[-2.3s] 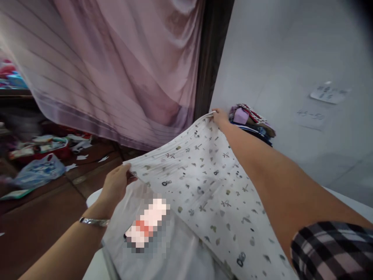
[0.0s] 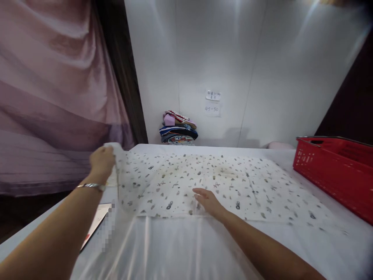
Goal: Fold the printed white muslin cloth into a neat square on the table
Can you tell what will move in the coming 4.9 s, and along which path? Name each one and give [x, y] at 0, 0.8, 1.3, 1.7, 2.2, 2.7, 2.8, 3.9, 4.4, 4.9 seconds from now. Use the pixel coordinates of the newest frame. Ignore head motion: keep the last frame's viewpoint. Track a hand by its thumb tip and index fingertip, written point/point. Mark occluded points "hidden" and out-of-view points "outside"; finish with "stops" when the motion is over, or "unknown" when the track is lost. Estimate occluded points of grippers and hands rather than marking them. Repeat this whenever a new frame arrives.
white printed muslin cloth: [207, 184] [237, 181] [234, 183] [233, 182] [248, 181] [246, 182] [247, 181] [242, 182] [236, 183] [248, 183]
left hand: [110, 149]/[114, 156] [253, 202]/[255, 198] [232, 209]/[234, 199] [196, 208]/[199, 197] [203, 206]/[208, 198] [207, 206]/[210, 199] [212, 205]/[215, 198] [202, 209]/[203, 205] unknown
right hand: [194, 195]/[192, 191] [251, 190]/[249, 191] [251, 195]/[251, 195] [249, 185]/[248, 184] unknown

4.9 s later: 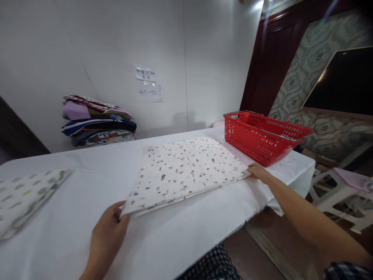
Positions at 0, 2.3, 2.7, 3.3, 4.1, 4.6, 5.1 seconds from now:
white printed muslin cloth: [186, 169] [161, 183] [161, 186] [165, 186] [163, 185] stops
left hand: [127, 214]/[124, 205] [49, 278]/[64, 270] [53, 270]/[59, 269] [119, 163]/[115, 163] [110, 158]/[105, 160] [111, 156]/[103, 159] [110, 158]/[107, 161]

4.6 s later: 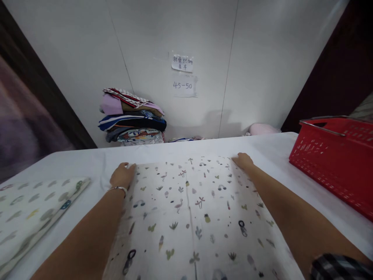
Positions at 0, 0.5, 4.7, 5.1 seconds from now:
right hand: [233, 159]/[237, 158] [235, 154]/[238, 150] stops

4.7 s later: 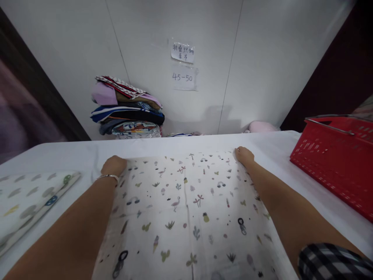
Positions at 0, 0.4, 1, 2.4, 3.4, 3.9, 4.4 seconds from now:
white printed muslin cloth: [189, 214] [190, 214] [191, 217] [191, 216] [199, 276] [197, 248] [195, 268]
right hand: [236, 150]/[237, 151] [235, 150]/[238, 149] [201, 160]/[201, 154] [226, 163]/[228, 157] outside outside unknown

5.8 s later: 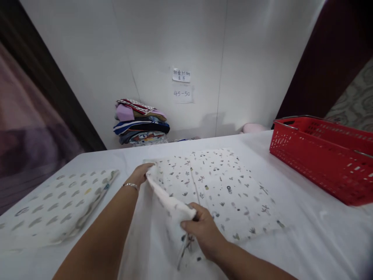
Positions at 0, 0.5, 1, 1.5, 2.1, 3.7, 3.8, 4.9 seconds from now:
white printed muslin cloth: [210, 194] [235, 194] [236, 189] [235, 184] [238, 188] [204, 198] [207, 200] [183, 203]
right hand: [182, 225]/[183, 219] [278, 216]/[270, 206] [283, 208]/[276, 199] [285, 210]/[276, 201] [284, 193]/[277, 184] [255, 177]/[252, 175] unknown

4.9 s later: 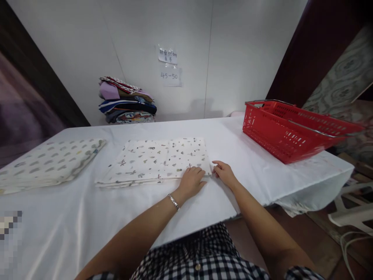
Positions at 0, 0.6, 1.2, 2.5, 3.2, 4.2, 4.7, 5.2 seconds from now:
white printed muslin cloth: [159, 160] [160, 160] [158, 160] [158, 160] [169, 161] [163, 162] [165, 171] [166, 173]
left hand: [203, 181]/[204, 175] [202, 168]/[202, 172] [204, 170]/[205, 171] [201, 171]/[203, 173] [166, 179]/[172, 177] unknown
right hand: [215, 169]/[211, 163] [211, 174]/[208, 172] [211, 173]/[204, 172] [209, 172]/[203, 168] [211, 177]/[208, 175] [207, 166]/[206, 155] [207, 147]/[210, 141] [199, 140]/[201, 142]

